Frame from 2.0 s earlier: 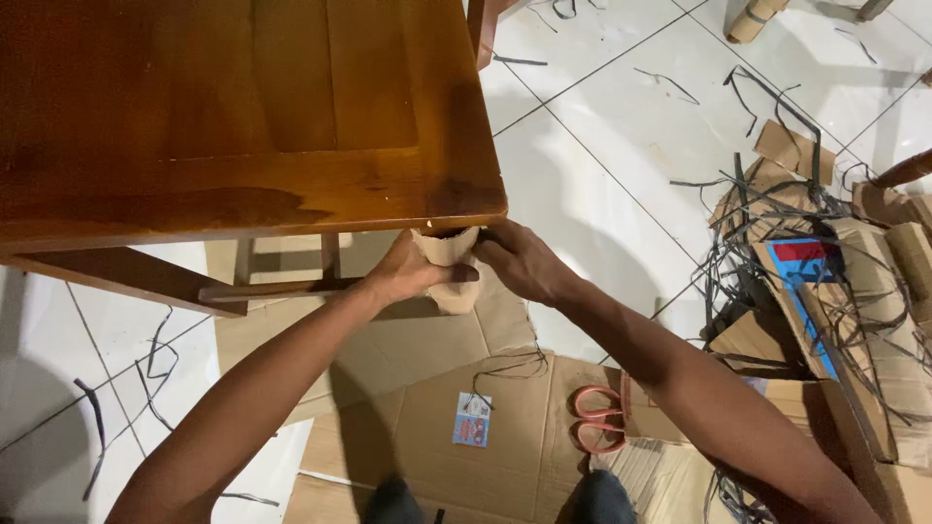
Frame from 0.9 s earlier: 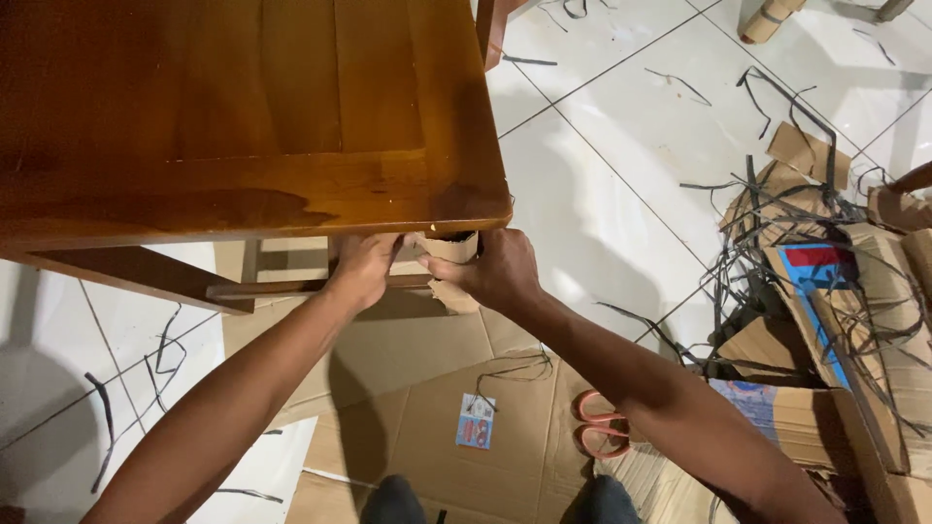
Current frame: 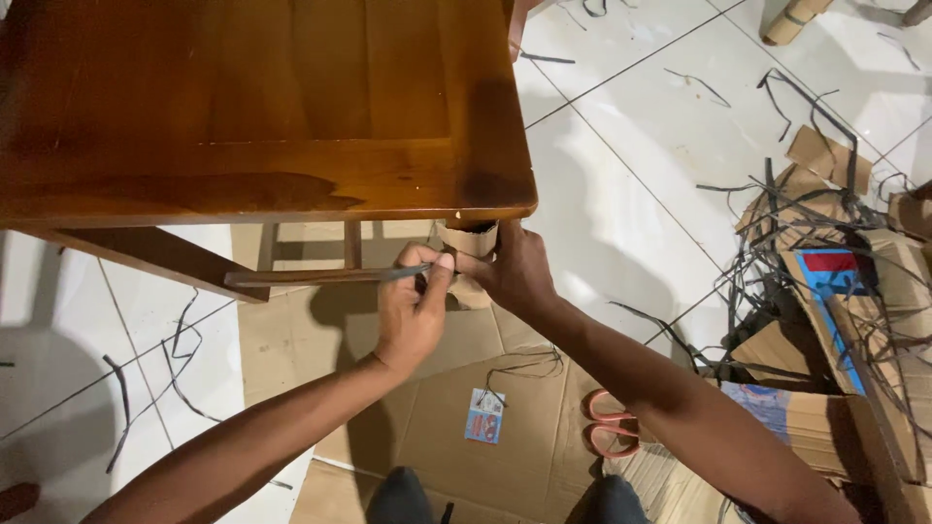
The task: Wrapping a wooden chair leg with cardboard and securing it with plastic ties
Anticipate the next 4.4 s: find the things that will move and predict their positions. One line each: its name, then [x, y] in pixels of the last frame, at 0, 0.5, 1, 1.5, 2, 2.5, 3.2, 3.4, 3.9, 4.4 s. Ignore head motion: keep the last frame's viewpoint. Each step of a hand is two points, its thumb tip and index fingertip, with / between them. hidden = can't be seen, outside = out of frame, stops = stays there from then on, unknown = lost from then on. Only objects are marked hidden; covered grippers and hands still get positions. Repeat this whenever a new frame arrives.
brown cardboard sleeve: [469, 259] [475, 249] [486, 258] [488, 259] [479, 249] stops
short black plastic tie: [400, 272] [444, 272] [450, 275] [455, 278] [482, 255] [487, 255] [481, 257] [483, 257] [485, 257] [485, 269]
left hand: [446, 258]/[447, 273] [477, 255]/[480, 271] [479, 255]/[482, 272] [479, 258]/[483, 274] [480, 258]/[473, 278] [476, 269]/[467, 272] [470, 263]/[471, 257] [475, 260]/[483, 258] [477, 262]/[480, 263] [466, 262]/[474, 267]
right hand: [442, 258]/[491, 234] [480, 266]/[497, 239] [515, 240]/[515, 248] [512, 243]/[498, 239] [509, 268]/[507, 278] [509, 262]/[507, 272] [493, 270]/[490, 271] [491, 265]/[489, 266] [489, 254]/[487, 252] [499, 250]/[499, 247]

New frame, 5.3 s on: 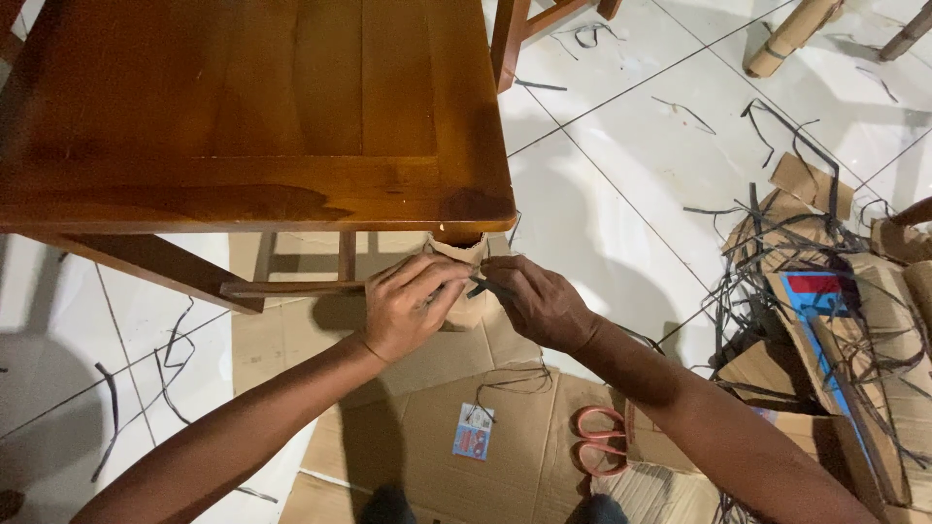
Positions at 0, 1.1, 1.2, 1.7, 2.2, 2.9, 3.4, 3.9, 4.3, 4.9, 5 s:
short black plastic tie: [478, 282] [477, 273] [477, 271] [467, 270] [464, 275] [464, 277] [461, 271] [480, 266] stops
left hand: [465, 272]/[471, 274] [461, 272]/[468, 280] [462, 275]/[462, 281] [460, 278]/[457, 283] [463, 285]/[459, 284] [465, 292]/[461, 292] [453, 286]/[444, 294] [479, 297]/[472, 303] [478, 298]/[464, 305] [465, 295]/[451, 300] [467, 291]/[451, 296]
right hand: [489, 283]/[485, 281] [488, 271]/[485, 273] [489, 271]/[486, 270] [484, 273]/[474, 275] [478, 285]/[472, 279] [479, 282]/[469, 276] [496, 240]/[499, 238] [510, 244]/[492, 256] [500, 241]/[495, 262] [497, 227]/[486, 242] [499, 225]/[486, 234]

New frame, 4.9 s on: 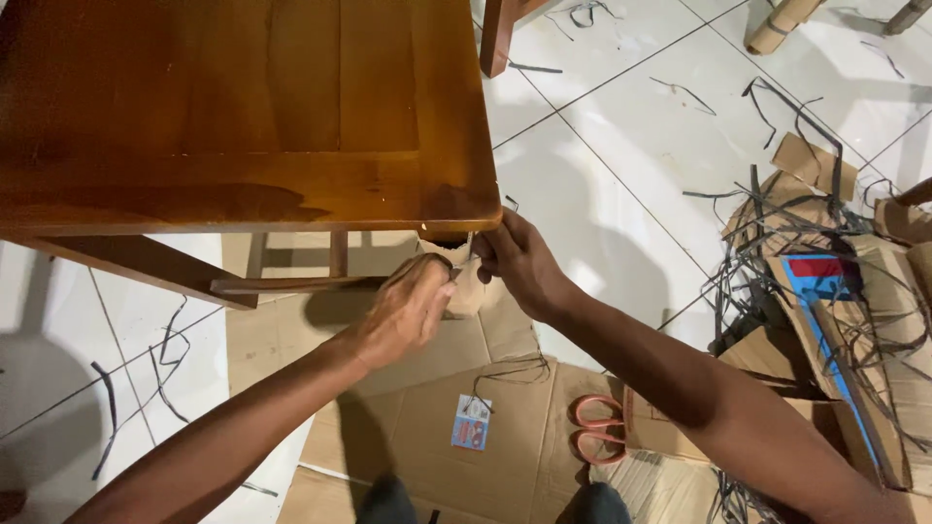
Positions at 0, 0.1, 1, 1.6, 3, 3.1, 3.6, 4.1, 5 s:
left hand: [455, 289]/[441, 293] [457, 284]/[441, 290] [455, 285]/[449, 293] [462, 288]/[456, 295] [460, 258]/[468, 254] [465, 258]/[464, 258] [461, 257]/[449, 265] [458, 254]/[464, 254] [451, 262]/[461, 256]
right hand: [486, 217]/[476, 233] [489, 216]/[475, 226] [478, 257]/[475, 253] [480, 255]/[474, 259] [481, 265]/[467, 260] [482, 267]/[474, 259] [475, 265]/[483, 261] [470, 271]/[471, 260] [469, 272]/[467, 267]

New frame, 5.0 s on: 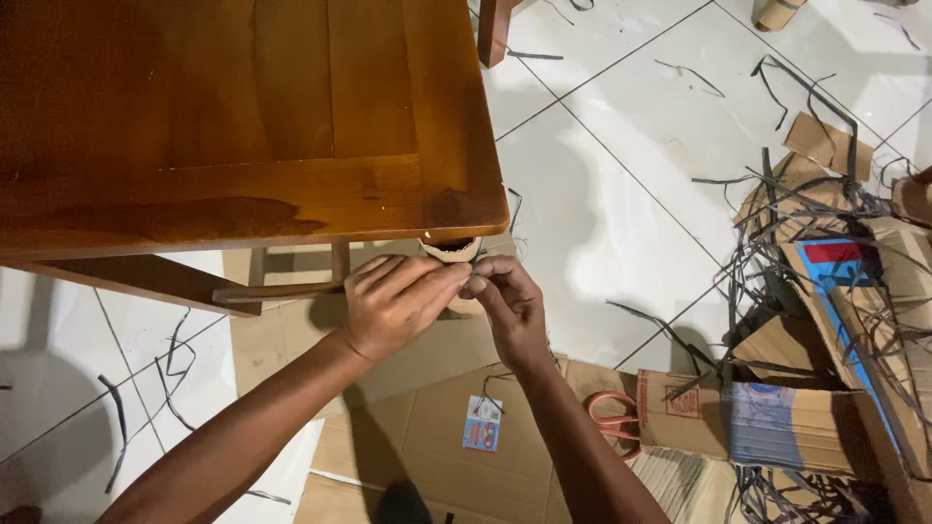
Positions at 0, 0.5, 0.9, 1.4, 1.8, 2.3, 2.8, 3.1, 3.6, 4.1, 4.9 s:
brown cardboard sleeve: [453, 259] [453, 259] [453, 259] [453, 259] [453, 259] [453, 259] [453, 259] [451, 271] [453, 270] [446, 247] [423, 235]
short black plastic tie: [473, 268] [473, 267] [475, 264] [474, 268] [475, 272] [473, 273] [470, 238] stops
left hand: [457, 271]/[467, 265] [456, 269]/[461, 270] [462, 268]/[456, 271] [462, 267]/[441, 280] [459, 267]/[453, 271] [454, 260]/[463, 261] [423, 279]/[415, 269] [456, 309]/[430, 257] [483, 295]/[453, 241] [470, 276]/[462, 235] [474, 270]/[451, 214]
right hand: [476, 278]/[474, 272] [473, 282]/[472, 275] [473, 280]/[474, 273] [486, 282]/[488, 277] [483, 291]/[484, 288] [481, 289]/[475, 298] [475, 300]/[503, 254] [444, 310]/[475, 243] [456, 306]/[478, 258] [447, 262]/[462, 234] [668, 359]/[677, 368]

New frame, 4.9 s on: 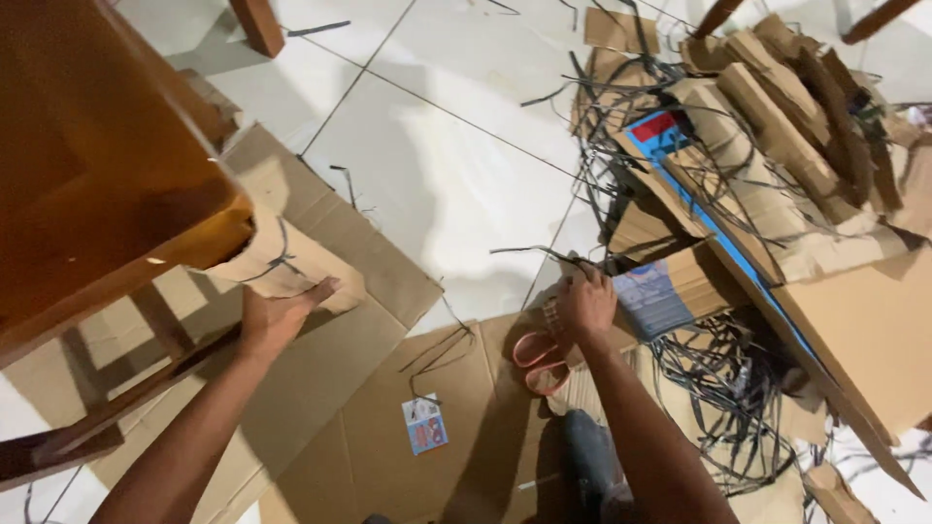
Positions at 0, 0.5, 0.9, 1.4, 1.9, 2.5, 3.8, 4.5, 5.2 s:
long black plastic tie: [546, 252] [505, 274] [471, 319] [512, 367] [482, 412] [499, 333] [632, 427] [627, 378] [576, 371]
left hand: [344, 284]/[293, 236] [335, 313]/[267, 296] [429, 355]/[420, 331] [443, 370]/[444, 351] [445, 348]/[447, 338] [447, 355]/[446, 366] [654, 376]/[670, 366] [670, 355]/[666, 363] [596, 348]/[595, 374]
right hand: [564, 280]/[575, 284] [529, 301]/[524, 288] [471, 334]/[460, 324] [596, 292]/[598, 281] [463, 344]/[452, 330] [423, 398]/[429, 399] [683, 471]/[675, 469] [672, 394]/[668, 383] [610, 421]/[617, 422]

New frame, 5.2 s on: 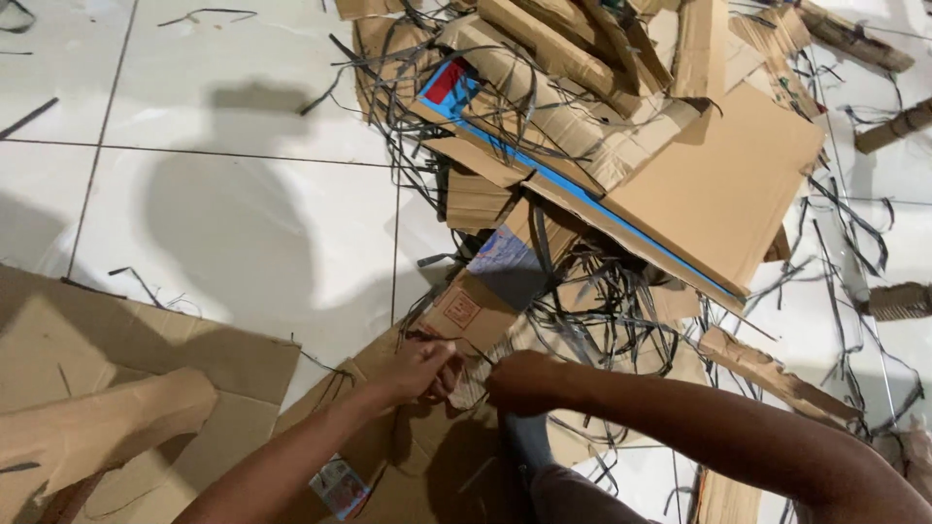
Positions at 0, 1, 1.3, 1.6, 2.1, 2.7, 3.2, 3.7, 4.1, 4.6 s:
long black plastic tie: [478, 352] [406, 404] stops
looped black plastic tie: hidden [419, 165] [387, 203] [354, 264] [327, 286] [329, 276] [296, 269] [264, 252] stops
thin black plastic tie: hidden hidden hidden hidden [319, 328] [372, 179] [303, 334] [228, 376] [206, 390] [143, 425]
left hand: [453, 346]/[464, 370] [377, 347]/[378, 335] [370, 349]/[372, 337] [354, 342]/[352, 328] [271, 338]/[279, 342] [282, 351]/[290, 353] [304, 338]/[300, 318] [268, 406]/[291, 408] [244, 443]/[238, 432] [119, 471]/[40, 462]
right hand: [503, 400]/[511, 396] [410, 179]/[433, 147] [411, 228]/[402, 221] [361, 313]/[362, 313] [362, 318]/[365, 321] [396, 162]/[381, 166] [304, 321]/[309, 335] [219, 394]/[247, 389] [189, 375]/[187, 366] [139, 449]/[115, 391]

